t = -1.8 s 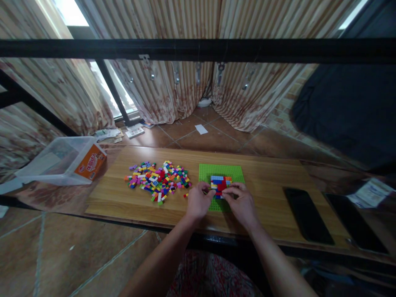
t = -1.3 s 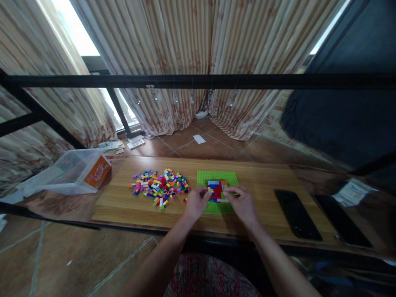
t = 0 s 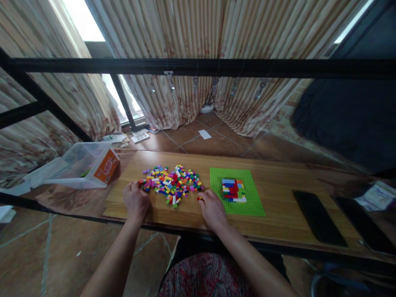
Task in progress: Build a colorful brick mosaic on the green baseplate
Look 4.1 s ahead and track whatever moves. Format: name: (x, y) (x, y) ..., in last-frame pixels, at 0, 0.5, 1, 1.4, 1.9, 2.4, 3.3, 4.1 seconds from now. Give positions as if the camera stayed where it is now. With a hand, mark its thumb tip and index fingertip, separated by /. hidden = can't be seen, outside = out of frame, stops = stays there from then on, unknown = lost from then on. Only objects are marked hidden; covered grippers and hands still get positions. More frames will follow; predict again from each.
small lime green brick: hidden hidden hidden hidden (186, 192) (222, 196) (233, 190) (233, 191)
right hand: (201, 200)/(196, 199) (204, 201)/(199, 202) (200, 194)/(197, 197) (198, 195)/(195, 193) (186, 193)/(183, 193) (223, 198)/(220, 194) (232, 192)/(227, 193) (235, 191)/(232, 190)

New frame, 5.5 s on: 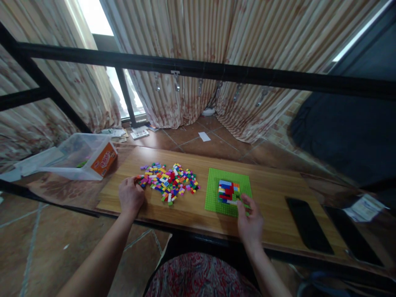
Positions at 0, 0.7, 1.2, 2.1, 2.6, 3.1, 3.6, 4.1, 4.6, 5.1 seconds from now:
small light blue brick: hidden hidden hidden hidden (207, 199) (242, 196) (238, 196) stops
left hand: (137, 184)/(138, 178) (137, 184)/(138, 178) (138, 186)/(144, 179) (140, 186)/(146, 182) stops
right hand: (240, 202)/(241, 196) (202, 192)/(198, 187) (198, 192)/(194, 190) (164, 187)/(163, 183) (209, 199)/(204, 195) (243, 195)/(242, 194) (239, 194)/(238, 196) (237, 193)/(238, 199) (253, 197)/(251, 205) (206, 204)/(205, 211)

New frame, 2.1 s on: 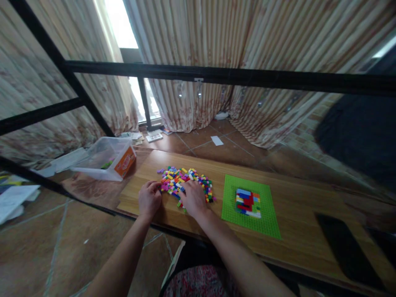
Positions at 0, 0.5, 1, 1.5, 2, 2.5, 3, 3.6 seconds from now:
small light blue brick: hidden (226, 209) (263, 208) (259, 207) stops
right hand: (179, 192)/(178, 187) (227, 208)/(222, 204) (265, 207)/(262, 205) (260, 205)/(257, 207) (257, 204)/(258, 210) (278, 211)/(274, 219) (225, 214)/(223, 221) (211, 208)/(207, 208)

